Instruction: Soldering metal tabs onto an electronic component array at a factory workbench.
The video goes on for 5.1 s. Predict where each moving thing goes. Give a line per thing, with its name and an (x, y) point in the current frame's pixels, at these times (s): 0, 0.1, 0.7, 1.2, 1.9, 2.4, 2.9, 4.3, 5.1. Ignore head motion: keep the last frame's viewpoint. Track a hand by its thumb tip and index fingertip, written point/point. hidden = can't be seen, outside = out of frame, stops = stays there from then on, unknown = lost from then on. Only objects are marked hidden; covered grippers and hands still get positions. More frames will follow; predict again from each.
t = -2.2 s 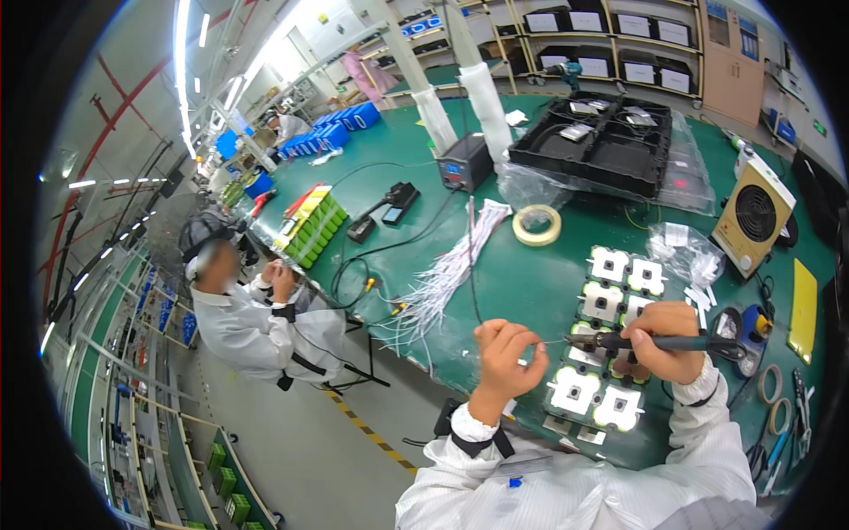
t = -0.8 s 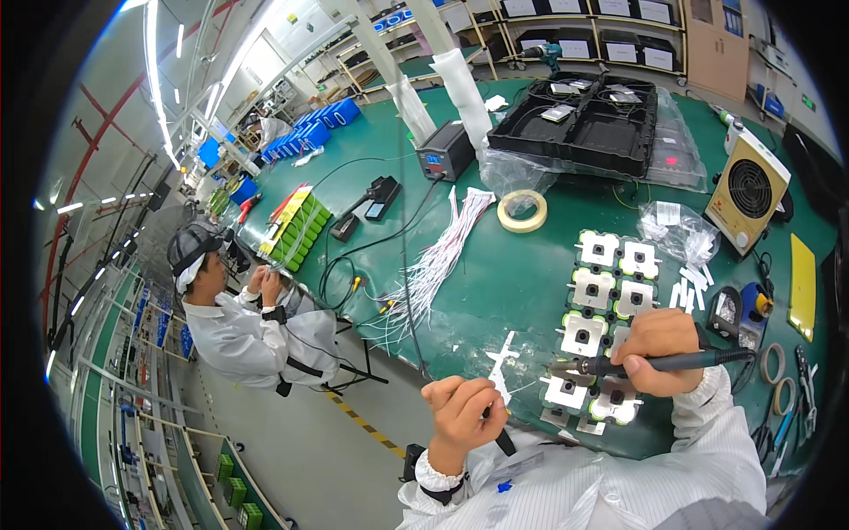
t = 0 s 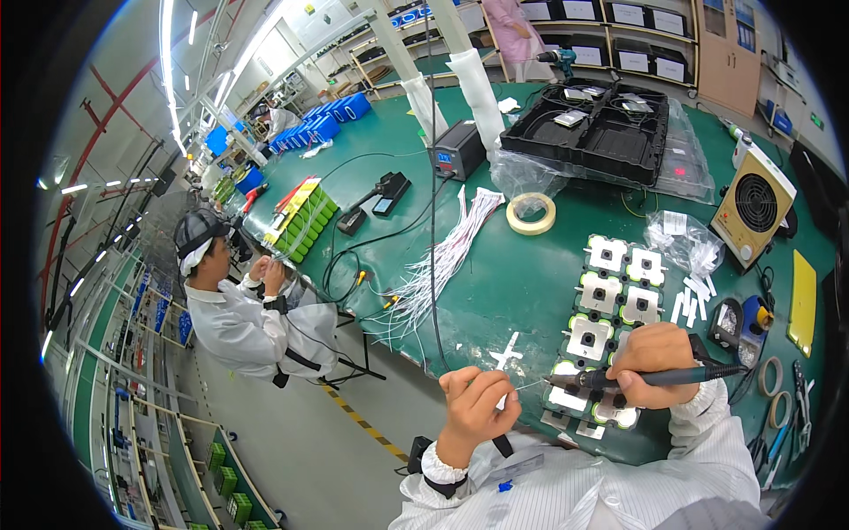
black soldering iron: (637, 379) (639, 380) (639, 379) (640, 381) (675, 347) (790, 376) (773, 379) (762, 319) (762, 319)
solder wire in black sleeve: (450, 378) (451, 376) (457, 372) (459, 367) (438, 359) (458, 333) (477, 317) (493, 268) (486, 273)
left hand: (507, 391)/(507, 391) (509, 389)/(509, 391) (515, 386)/(515, 385) (516, 384)/(516, 382) (490, 376)/(489, 374) (471, 337)/(469, 333) (490, 319)/(485, 311) (507, 280)/(502, 278) (496, 290)/(488, 277)
right hand: (619, 379)/(616, 375) (619, 378)/(617, 375) (621, 378)/(617, 376) (619, 378)/(614, 377) (665, 339)/(652, 336) (790, 351)/(788, 345) (773, 360)/(768, 356) (706, 330)/(703, 323) (657, 337)/(655, 331)

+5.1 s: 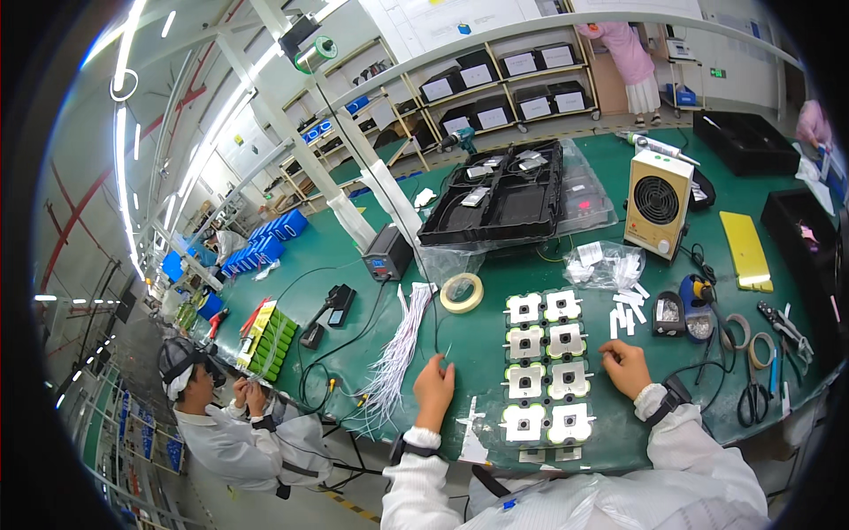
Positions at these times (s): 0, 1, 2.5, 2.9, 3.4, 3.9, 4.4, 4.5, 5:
green battery pack with metal tabs: (547, 364) (557, 363) (556, 363) (567, 366) (583, 371) (600, 397) (595, 394) (589, 393) (555, 379)
left hand: (451, 367)/(441, 358) (561, 440)/(522, 393) (557, 444)/(525, 406) (565, 444)/(529, 412) (614, 471)/(604, 435) (584, 460)/(625, 433) (568, 461)/(608, 449) (565, 462)/(619, 449) (520, 484)/(489, 453)
right hand: (607, 355)/(603, 351) (564, 289)/(551, 294) (591, 296)/(579, 307) (593, 290)/(582, 305) (555, 259)/(579, 272) (566, 313)/(608, 298) (575, 328)/(604, 306) (564, 318)/(589, 297) (661, 314)/(657, 302)

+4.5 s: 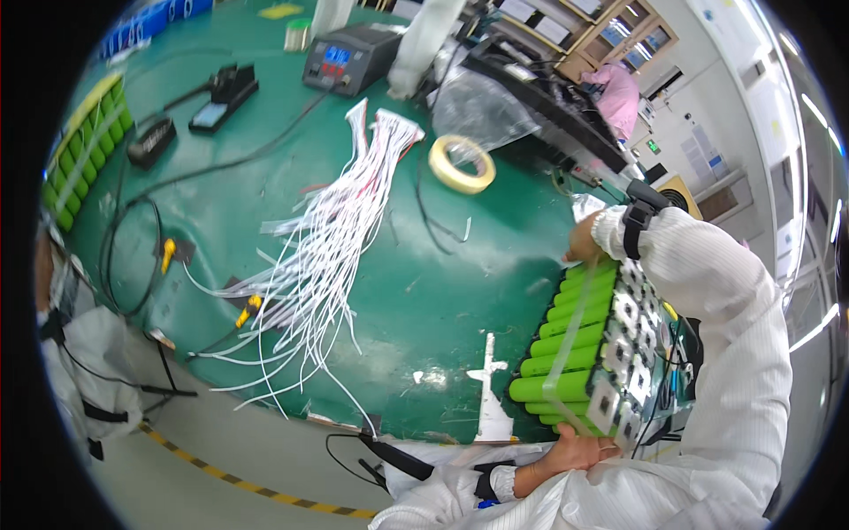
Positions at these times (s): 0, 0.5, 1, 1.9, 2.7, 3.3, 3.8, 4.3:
green battery pack with metal tabs: (590, 351) (577, 330) (562, 322) (618, 298) stops
solder wire in black sleeve: (432, 225) (432, 225) (432, 225) (432, 225) (604, 447) (601, 420) (562, 451) (532, 419)
left hand: (556, 426)/(613, 412) (524, 457)/(502, 423) (503, 416)/(490, 372) (452, 292)/(448, 266) (625, 455)/(642, 442) (632, 420)/(642, 414) (574, 451)/(586, 444) (620, 403)/(628, 395)
right hand: (561, 258)/(584, 249) (713, 307)/(709, 297) (546, 449)/(578, 369) (582, 399)/(599, 357) (647, 453)/(663, 434) (658, 426)/(668, 415) (639, 441)/(651, 426) (670, 339)/(667, 331)

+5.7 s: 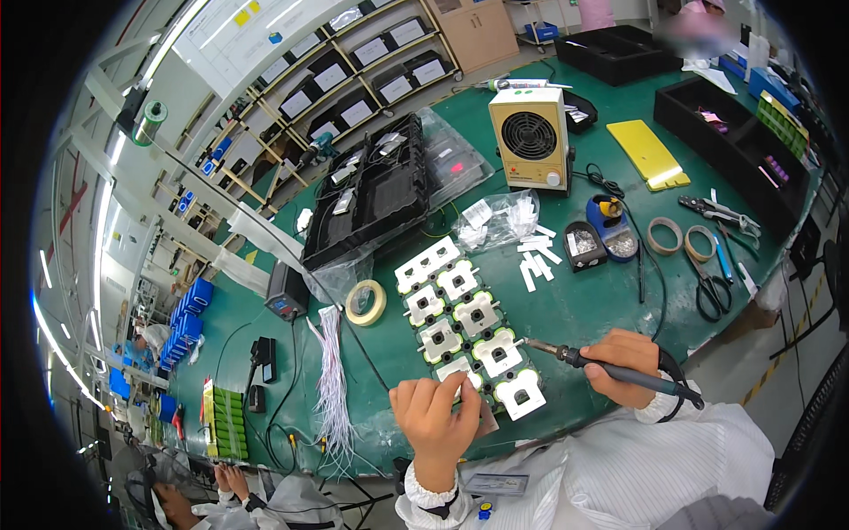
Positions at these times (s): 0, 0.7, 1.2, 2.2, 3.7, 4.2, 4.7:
black soldering iron: (610, 370) (607, 367) (603, 348) (594, 310) (583, 318) (588, 300) (561, 262)
solder wire in black sleeve: (398, 396) (400, 393) (407, 389) (375, 350) (400, 335) (371, 333) (379, 306)
left hand: (464, 385)/(461, 380) (467, 381)/(466, 375) (474, 377)/(472, 372) (442, 337)/(439, 337) (463, 323)/(460, 321) (440, 314)/(436, 311) (434, 288)/(432, 287)

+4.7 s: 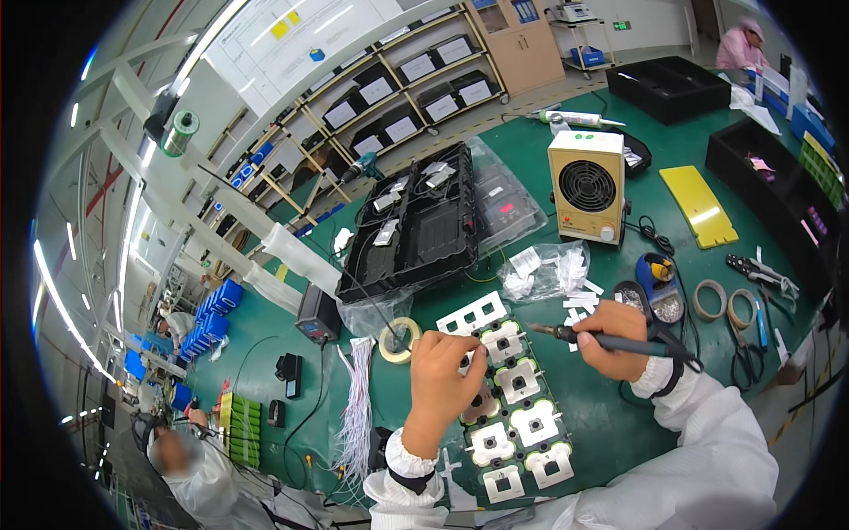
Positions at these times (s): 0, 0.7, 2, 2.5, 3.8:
black soldering iron: (613, 342) (605, 351) (613, 346) (665, 360) (535, 327)
solder wire in black sleeve: (417, 355) (428, 347) (360, 375) (355, 359) (393, 341)
left hand: (478, 349)/(476, 347) (488, 345)/(486, 344) (394, 365)/(393, 358) (390, 338)/(392, 339) (444, 327)/(440, 327)
right hand: (579, 337)/(579, 328) (575, 346)/(575, 337) (583, 340)/(583, 330) (646, 340)/(650, 326) (512, 325)/(509, 314)

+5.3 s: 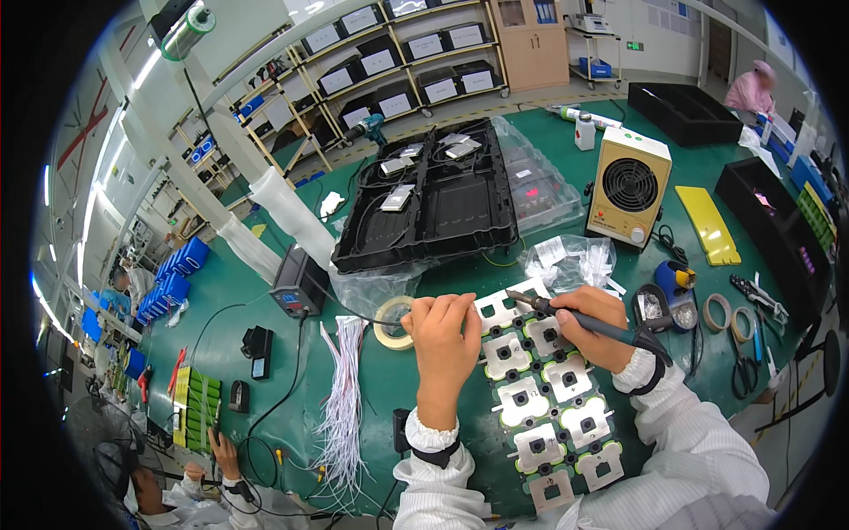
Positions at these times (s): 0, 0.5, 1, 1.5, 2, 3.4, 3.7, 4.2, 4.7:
black soldering iron: (585, 321) (585, 322) (585, 322) (585, 323) (585, 324) (591, 329) (585, 364) (574, 366) (571, 363)
solder wire in black sleeve: (410, 326) (417, 322) (413, 324) (405, 324) (414, 321) (376, 397) (387, 402) (392, 400) (393, 398)
left hand: (472, 309)/(472, 298) (480, 311)/(479, 306) (481, 310)/(479, 303) (467, 311)/(468, 303) (477, 312)/(476, 308) (430, 373)/(429, 371) (445, 385)/(443, 382) (450, 384)/(448, 381) (455, 381)/(452, 377)
right hand: (560, 318)/(558, 304) (560, 318)/(558, 304) (560, 318)/(558, 303) (561, 319)/(559, 304) (561, 320)/(558, 306) (575, 331)/(567, 312) (565, 367)/(555, 353) (553, 370)/(544, 359) (556, 368)/(547, 356)

